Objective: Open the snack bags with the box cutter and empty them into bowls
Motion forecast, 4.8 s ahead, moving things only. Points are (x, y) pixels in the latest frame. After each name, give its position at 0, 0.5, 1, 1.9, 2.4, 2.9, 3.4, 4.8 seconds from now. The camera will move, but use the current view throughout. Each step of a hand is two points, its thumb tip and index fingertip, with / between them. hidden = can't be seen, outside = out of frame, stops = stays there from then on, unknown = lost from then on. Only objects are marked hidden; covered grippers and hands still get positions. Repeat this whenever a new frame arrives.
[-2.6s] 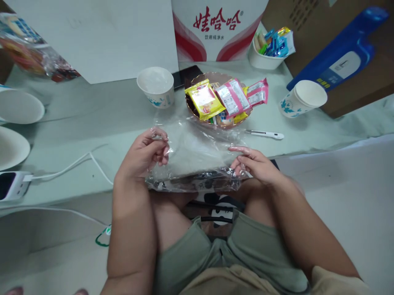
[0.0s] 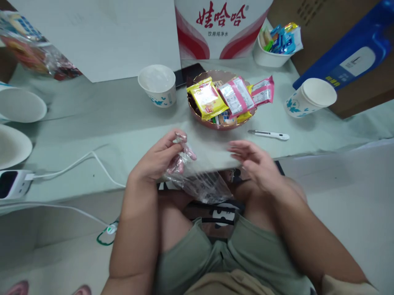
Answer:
clear plastic wrap: (200, 176) (223, 161) (229, 163) (251, 148) (264, 148) (223, 186) (223, 179) (218, 168)
left hand: (191, 145)/(183, 141) (178, 128)/(178, 130) (214, 149)/(208, 151) (230, 171)/(218, 171) (214, 150)/(200, 151) (231, 167)/(223, 165) (215, 157)/(210, 160) (203, 150)/(200, 152)
right hand: (238, 164)/(233, 146) (222, 164)/(224, 167) (240, 149)/(236, 150) (260, 140)/(259, 144) (280, 136)/(277, 139) (243, 155)/(238, 157) (249, 160)/(245, 163) (234, 165)/(230, 169)

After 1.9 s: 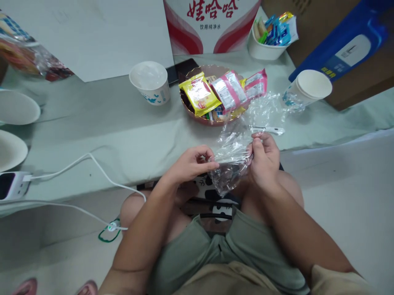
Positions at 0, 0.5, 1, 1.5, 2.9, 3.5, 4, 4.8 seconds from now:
clear plastic wrap: (243, 143) (256, 143) (216, 181) (216, 175) (211, 163) (203, 161) (117, 55) hidden
left hand: (223, 166)/(211, 167) (206, 146)/(193, 148) (223, 163)/(217, 161) (207, 154)/(203, 156) (196, 146)/(194, 149) (200, 165)/(209, 153) (183, 150)/(182, 149) (174, 152)/(175, 150)
right hand: (252, 135)/(252, 139) (272, 130)/(271, 133) (234, 150)/(232, 152) (241, 155)/(238, 158) (227, 160)/(223, 165) (207, 163)/(211, 150) (134, 64)/(122, 47) (131, 93)/(139, 98)

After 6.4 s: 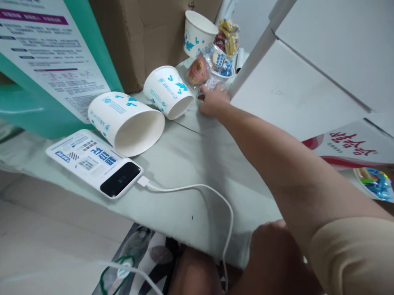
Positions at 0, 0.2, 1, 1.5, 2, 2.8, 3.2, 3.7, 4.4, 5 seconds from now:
brown bowl of snack packets: (339, 212) (339, 212) (339, 212) (339, 212) (339, 212) (339, 212) (352, 215) (386, 212) (390, 193) (393, 182)
clear bag of reddish-brown snacks: (211, 86) (205, 92) (275, 182) (346, 273) (308, 245) (318, 238) (315, 230) (312, 222) stops
white box cutter: (366, 275) (366, 275) (366, 275) (366, 275) (366, 271) (370, 283) stops
right hand: (204, 106)/(205, 93) (204, 113)/(200, 98) (291, 271)/(291, 243) outside/(363, 270) (380, 291)/(372, 266) (372, 277)/(366, 251) (369, 258)/(358, 251) (374, 252)/(384, 242) (378, 257)/(392, 246) outside

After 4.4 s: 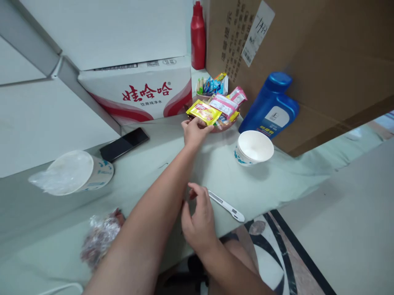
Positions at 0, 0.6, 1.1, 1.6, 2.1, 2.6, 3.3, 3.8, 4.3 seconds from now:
clear plastic wrap: (67, 172) (67, 172) (67, 172) (72, 174) (194, 137) (225, 107) (214, 98) stops
brown bowl of snack packets: (214, 113) (217, 98) (212, 93) stops
small paper cup with blue print: (80, 174) (80, 174) (80, 174) (84, 176) (194, 141) (223, 112) (212, 106) stops
clear bag of reddish-brown snacks: (102, 239) (102, 239) (102, 239) (102, 239) (102, 239) (102, 239) (102, 239) (122, 259) (117, 258)
left hand: (210, 128)/(204, 127) (216, 112)/(210, 111) (207, 124)/(209, 128) (96, 197)/(79, 181) (199, 158)/(197, 141) (225, 121)/(225, 110) (214, 149)/(218, 151) (64, 259)/(79, 249) outside
right hand: (190, 201)/(187, 186) (199, 204)/(199, 189) (189, 213)/(187, 203) (147, 241)/(143, 231) (159, 234)/(154, 226) (209, 209)/(206, 200) (189, 236)/(186, 237) (106, 283)/(93, 272) outside

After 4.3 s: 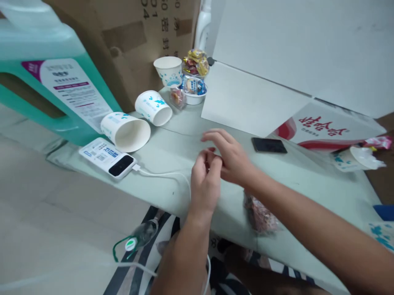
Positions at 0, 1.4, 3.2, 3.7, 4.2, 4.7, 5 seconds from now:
clear bag of reddish-brown snacks: (262, 215) (262, 215) (262, 215) (270, 206) (316, 242) (314, 239) (301, 226)
white plastic bowl: (195, 96) hidden (347, 141) (338, 206) stops
clear bag of blue snacks: (194, 84) (194, 86) (192, 107) stops
left hand: (217, 153)/(219, 152) (188, 155)/(186, 160) (215, 152)/(213, 157) (268, 224)/(276, 201) (327, 274)/(330, 236) (332, 271)/(324, 221) (309, 242)/(305, 219)
right hand: (212, 153)/(198, 143) (188, 101)/(186, 97) (374, 169)/(381, 171) (337, 245)/(335, 234) (314, 254)/(318, 219) (310, 256)/(307, 218) (303, 251)/(314, 216)

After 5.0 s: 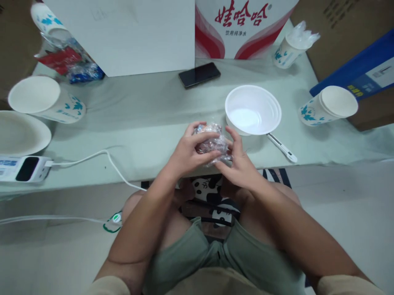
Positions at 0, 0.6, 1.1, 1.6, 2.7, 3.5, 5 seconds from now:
clear bag of reddish-brown snacks: (212, 143) (201, 140) (203, 138) (200, 139) (205, 142) (206, 140) (200, 148)
white box cutter: (282, 147) (287, 139) (225, 138) (215, 128) (216, 138) (227, 155) (257, 151)
left hand: (219, 153)/(218, 136) (203, 139)/(203, 136) (204, 139)/(209, 143) (201, 151)/(203, 148) (206, 153)/(204, 148) (210, 151)/(207, 147) (186, 143)/(189, 147)
right hand: (212, 162)/(218, 129) (287, 146)/(290, 145) (223, 138)/(220, 138) (211, 131)/(213, 132) (223, 146)/(213, 145) (238, 169)/(228, 165) (214, 153)/(196, 145)

